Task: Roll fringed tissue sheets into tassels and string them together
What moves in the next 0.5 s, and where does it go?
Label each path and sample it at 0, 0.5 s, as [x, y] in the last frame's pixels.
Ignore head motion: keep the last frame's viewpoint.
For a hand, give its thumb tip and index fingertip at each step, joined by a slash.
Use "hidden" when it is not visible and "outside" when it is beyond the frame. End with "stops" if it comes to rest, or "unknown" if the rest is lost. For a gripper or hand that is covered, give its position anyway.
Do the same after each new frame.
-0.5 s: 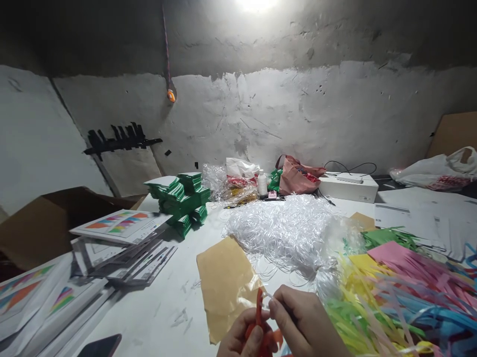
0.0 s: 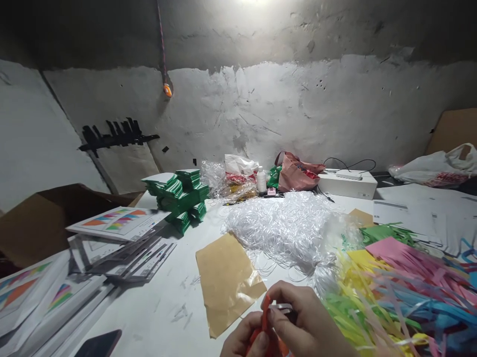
orange tissue tassel: [268, 335] [269, 351]
white ribbon string: [282, 309] [273, 321]
right hand: [272, 322]/[266, 323] [269, 331]/[270, 335]

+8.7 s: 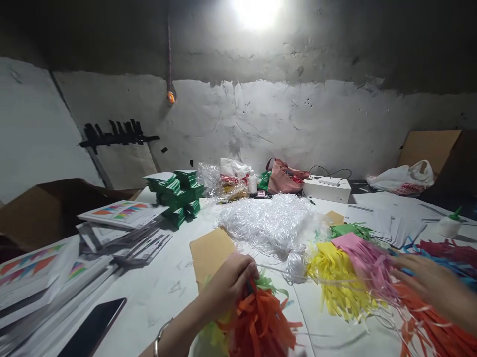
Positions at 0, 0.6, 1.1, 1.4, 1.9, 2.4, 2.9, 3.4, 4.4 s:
orange tissue tassel: [258, 322] [294, 322] [298, 298] [315, 311] [294, 334] [299, 325] [322, 333] [292, 352] hidden
bunch of multicolored tassels: [250, 322] [271, 313] [286, 287] [295, 289] [291, 305] [290, 304] [306, 314] [284, 344] [278, 315]
white ribbon string: [328, 283] [334, 334] [341, 332] [343, 331] [345, 329] [343, 324] [359, 322] [302, 306] [361, 319]
left hand: [254, 262]/[255, 281] [279, 343]/[284, 333] [280, 320]/[281, 293] [292, 283]/[280, 265] [289, 307]/[292, 315] [246, 306]/[253, 294] [283, 296]/[282, 308] [279, 308]/[292, 300] [288, 318]/[284, 285]

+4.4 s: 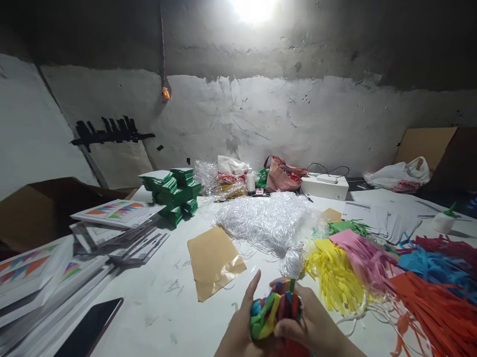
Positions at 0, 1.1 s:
left hand: [286, 316]/[282, 283] [296, 345]/[290, 317]
right hand: [273, 333]/[270, 311] [265, 302]/[271, 312]

